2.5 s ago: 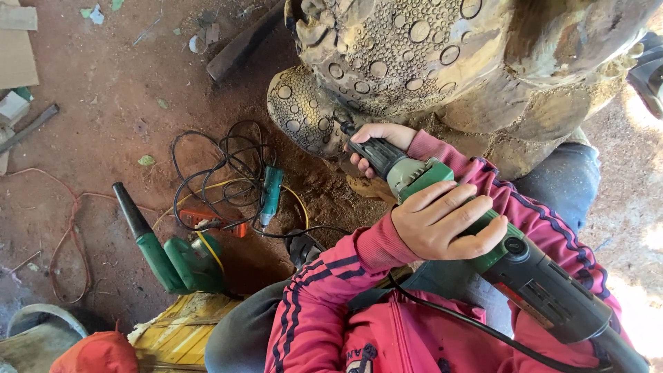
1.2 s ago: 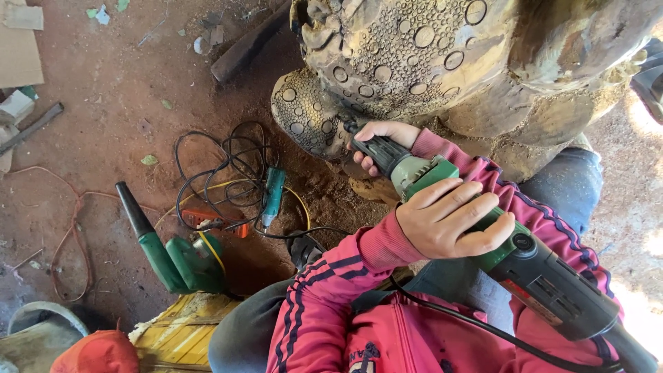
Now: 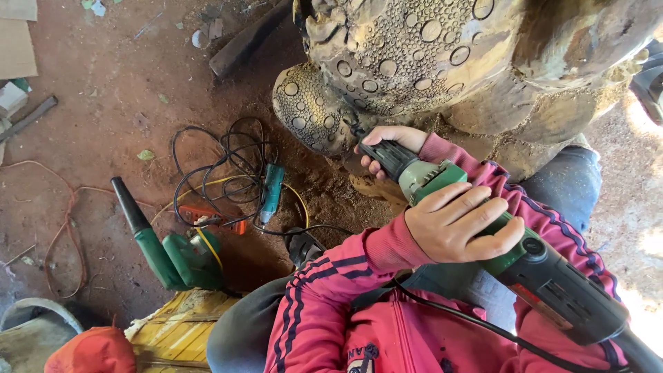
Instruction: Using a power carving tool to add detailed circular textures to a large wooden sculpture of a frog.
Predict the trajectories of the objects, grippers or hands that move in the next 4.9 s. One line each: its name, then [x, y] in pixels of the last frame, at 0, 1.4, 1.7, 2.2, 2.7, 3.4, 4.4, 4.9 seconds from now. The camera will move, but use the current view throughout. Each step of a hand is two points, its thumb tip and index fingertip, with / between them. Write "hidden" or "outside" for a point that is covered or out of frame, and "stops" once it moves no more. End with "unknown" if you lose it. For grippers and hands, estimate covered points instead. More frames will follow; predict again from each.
left hand: [508, 238]/[515, 227] [497, 235]/[516, 227] [493, 235]/[514, 224] [493, 232]/[512, 223] [499, 238]/[512, 229] [493, 240]/[512, 227] [492, 242]/[506, 232] [494, 247]/[509, 238]
right hand: [365, 140]/[368, 163] [364, 141]/[371, 164] [362, 140]/[365, 162] [361, 139]/[366, 163] [359, 149]/[366, 171] [360, 147]/[363, 166] [358, 152]/[362, 171] [356, 155]/[360, 176]

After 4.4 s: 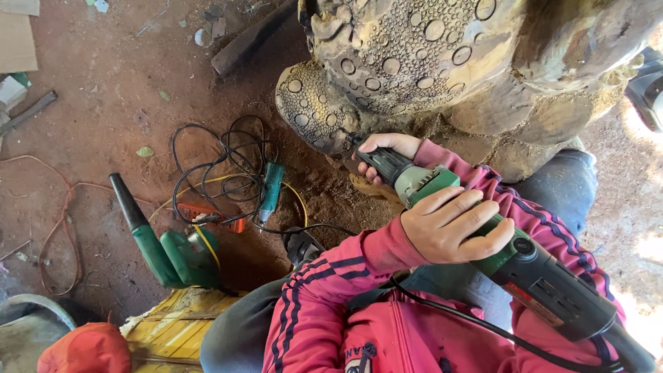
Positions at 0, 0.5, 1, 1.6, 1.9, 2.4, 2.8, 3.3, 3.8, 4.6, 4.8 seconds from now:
left hand: [493, 237]/[507, 228] [495, 241]/[509, 233] [491, 238]/[509, 230] [492, 241]/[507, 229] [491, 241]/[510, 232] [489, 239]/[508, 229] [491, 247]/[504, 236] [487, 250]/[504, 236] [486, 253]/[501, 236] stops
right hand: [360, 149]/[364, 168] [358, 152]/[362, 174] [352, 151]/[359, 174] [353, 150]/[359, 172] [354, 155]/[358, 174] [352, 156]/[359, 175] [353, 156]/[359, 177] [357, 159]/[360, 174] [351, 158]/[355, 177] stops

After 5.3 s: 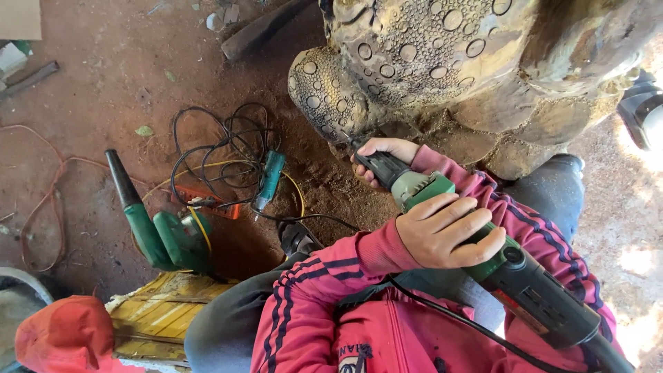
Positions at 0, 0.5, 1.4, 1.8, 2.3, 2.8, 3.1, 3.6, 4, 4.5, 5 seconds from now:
large green and black power carving tool: [487, 247] [485, 242] [483, 242] [474, 250] [463, 251] [462, 251] stops
left hand: [484, 243]/[505, 231] [481, 237]/[502, 227] [480, 232]/[495, 227] [479, 244]/[493, 243] [459, 250]/[477, 251] [455, 250]/[475, 250] [454, 249]/[475, 250] [454, 252]/[474, 252] [459, 252]/[475, 255] [454, 253]/[474, 255] [451, 252]/[474, 253]
right hand: [360, 149]/[363, 166] [358, 151]/[364, 166] [358, 152]/[360, 166] [358, 148]/[355, 160] [357, 159]/[358, 166] [357, 163]/[360, 169] [355, 156]/[358, 163] [357, 160]/[358, 164] [355, 159]/[357, 162] [357, 157]/[360, 162] [355, 153]/[358, 160]

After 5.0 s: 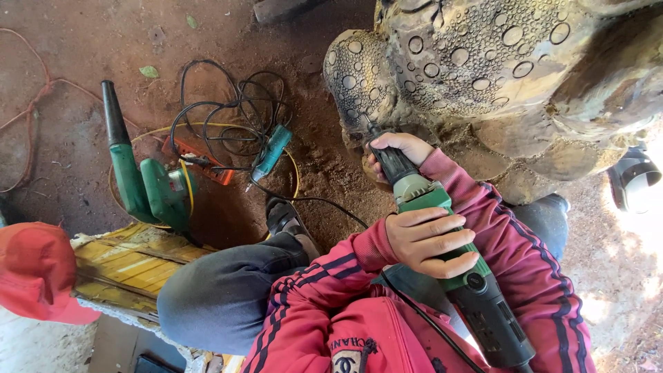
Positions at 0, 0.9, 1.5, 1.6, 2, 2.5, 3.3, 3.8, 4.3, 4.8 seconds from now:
left hand: [460, 254]/[481, 260] [465, 255]/[479, 260] [460, 257]/[477, 261] [461, 256]/[477, 261] [462, 258]/[476, 262] [458, 260]/[476, 264] [455, 260]/[474, 263] [453, 257]/[470, 264] stops

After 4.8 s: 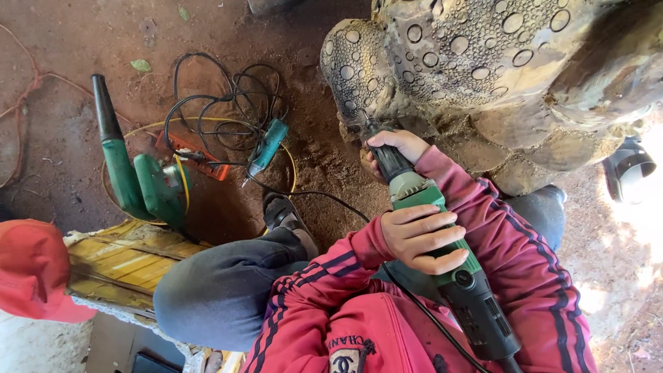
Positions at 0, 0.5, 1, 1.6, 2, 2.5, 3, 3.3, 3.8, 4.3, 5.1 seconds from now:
large green and black power carving tool: [448, 252] [447, 253] [448, 253] [448, 251] [443, 254] [443, 252] [441, 252] [438, 258] [438, 255] stops
left hand: [454, 250]/[468, 256] [453, 250]/[469, 256] [457, 253]/[472, 258] [454, 251]/[471, 256] [452, 255]/[467, 260] [447, 253]/[466, 258] [447, 251]/[465, 257] [448, 259]/[459, 265] [448, 256]/[458, 263] stops

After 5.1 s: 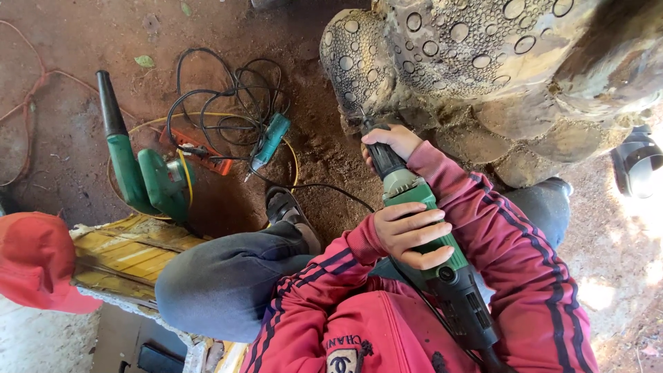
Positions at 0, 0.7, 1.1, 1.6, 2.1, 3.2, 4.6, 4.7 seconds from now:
left hand: [442, 245]/[452, 253] [444, 243]/[455, 252] [455, 245]/[465, 255] [453, 241]/[464, 250] [452, 241]/[463, 249] [450, 243]/[460, 250] [443, 245]/[456, 251] [443, 247]/[455, 253]

